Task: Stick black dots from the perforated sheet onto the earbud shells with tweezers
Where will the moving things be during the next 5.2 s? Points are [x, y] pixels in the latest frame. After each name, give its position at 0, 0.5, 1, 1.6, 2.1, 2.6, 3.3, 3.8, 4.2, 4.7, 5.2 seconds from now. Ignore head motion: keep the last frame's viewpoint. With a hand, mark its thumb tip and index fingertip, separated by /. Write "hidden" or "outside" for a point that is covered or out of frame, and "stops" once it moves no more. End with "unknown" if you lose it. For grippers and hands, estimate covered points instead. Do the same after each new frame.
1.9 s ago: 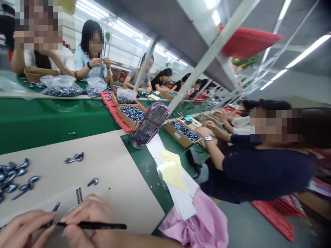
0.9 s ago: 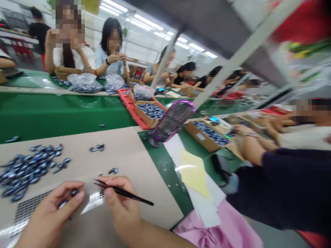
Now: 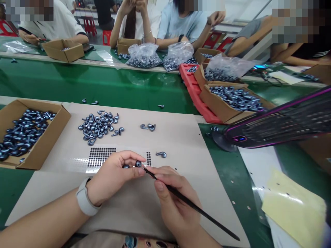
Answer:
black tweezers: [187, 202] [187, 194] [179, 174] [189, 191] [191, 196] [189, 192] [190, 195] [187, 189] [190, 190] [259, 187] [226, 156]
small bunch of metallic blue earbud shells: [134, 165] [135, 166] [135, 169] [136, 170] [135, 169] [134, 171] [134, 170] [133, 172] [133, 170] [130, 160] [141, 183]
left hand: [147, 170]/[147, 161] [147, 174]/[148, 163] [148, 179]/[149, 170] [147, 180]/[149, 170] [147, 180]/[148, 170] [144, 181]/[146, 171] [144, 181]/[146, 171] [144, 184]/[146, 173] [144, 182]/[145, 172] [141, 158]/[138, 153] [183, 135]/[165, 142]
right hand: [156, 181]/[155, 177] [159, 178]/[157, 177] [161, 170]/[159, 172] [161, 178]/[159, 177] [161, 180]/[158, 181] [158, 179]/[154, 182] [158, 179]/[156, 181] [158, 178]/[154, 181] [161, 177]/[159, 180] [221, 165]/[216, 167] [203, 144]/[199, 148]

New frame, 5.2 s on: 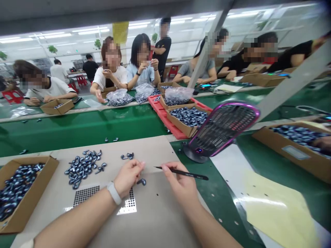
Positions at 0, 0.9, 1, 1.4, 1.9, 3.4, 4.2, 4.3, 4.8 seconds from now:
black tweezers: [182, 172] [172, 171] [171, 172] [173, 183] [176, 221] [167, 223] [171, 231] [170, 229] [171, 232]
small bunch of metallic blue earbud shells: [119, 220] outside outside [127, 202] [127, 210] [123, 205] stops
left hand: [148, 160]/[139, 170] outside outside [129, 199]/[135, 196] [136, 214]/[139, 204] [136, 203]/[132, 199] [136, 203]/[133, 202] stops
right hand: [163, 165]/[163, 169] [155, 167]/[159, 170] [154, 167]/[158, 171] [153, 177]/[153, 174] [158, 218]/[150, 213] [148, 215]/[142, 214] [147, 217]/[140, 218] stops

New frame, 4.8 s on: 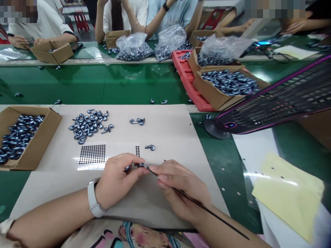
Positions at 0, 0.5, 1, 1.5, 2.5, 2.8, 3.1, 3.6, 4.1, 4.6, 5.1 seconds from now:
black tweezers: [193, 200] [193, 200] [197, 198] [193, 201] [206, 186] [206, 184] [193, 194] [189, 194] [193, 194] [190, 191] [189, 192]
small bunch of metallic blue earbud shells: [134, 166] [135, 167] [134, 167] [135, 165] [132, 162] [130, 160] [132, 162] [133, 163] stops
left hand: [147, 165]/[145, 164] [148, 166]/[145, 164] [147, 166]/[145, 164] [144, 164]/[145, 164] [144, 163]/[142, 160] [142, 161]/[143, 157] [143, 163]/[146, 158] [144, 165]/[149, 161] [145, 167]/[149, 162] stops
right hand: [161, 179]/[158, 180] [161, 179]/[158, 182] [163, 179]/[161, 181] [162, 178]/[157, 180] [172, 171]/[172, 171] [173, 169]/[177, 166] [162, 177]/[165, 179] [159, 176]/[158, 178] [162, 177]/[162, 180] stops

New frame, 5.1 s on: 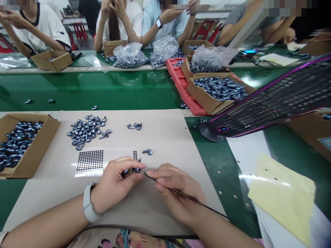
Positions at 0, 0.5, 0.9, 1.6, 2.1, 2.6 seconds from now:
black tweezers: [184, 196] [186, 195] [187, 194] [197, 189] [198, 192] [180, 183]
right hand: [157, 182]/[158, 185] [156, 181]/[156, 184] [158, 181]/[158, 184] [167, 177]/[168, 178] [167, 180]/[167, 179] [161, 180]/[163, 179]

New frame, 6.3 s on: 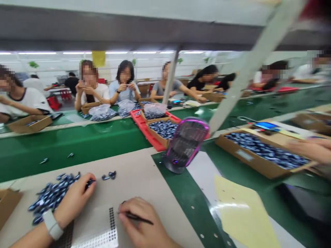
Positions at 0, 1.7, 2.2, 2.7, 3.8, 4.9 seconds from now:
black tweezers: [138, 218] hidden hidden [95, 182] [118, 224] [115, 212]
small bunch of metallic blue earbud shells: [89, 183] [102, 208] [102, 206] hidden [91, 214] [91, 214]
left hand: [95, 182]/[96, 184] [105, 209]/[106, 207] [104, 208]/[106, 208] unknown

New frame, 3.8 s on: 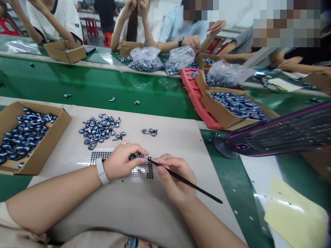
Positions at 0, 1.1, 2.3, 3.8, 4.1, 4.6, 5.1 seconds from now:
black tweezers: [182, 179] [174, 167] [181, 183] [186, 183] [184, 183] [187, 185] [205, 166]
small bunch of metallic blue earbud shells: [137, 156] [137, 156] [137, 157] [138, 159] [138, 159] [138, 160] [137, 146]
left hand: [147, 158]/[147, 156] [144, 159]/[146, 158] [148, 160]/[145, 159] [149, 163]/[146, 161] [149, 163]/[147, 160] [149, 164]/[147, 161] [140, 145]/[138, 143]
right hand: [158, 166]/[159, 163] [156, 160]/[159, 164] [156, 167]/[157, 173] [158, 166]/[160, 173] [158, 168]/[159, 174] [158, 168]/[160, 175] [184, 150]/[183, 155]

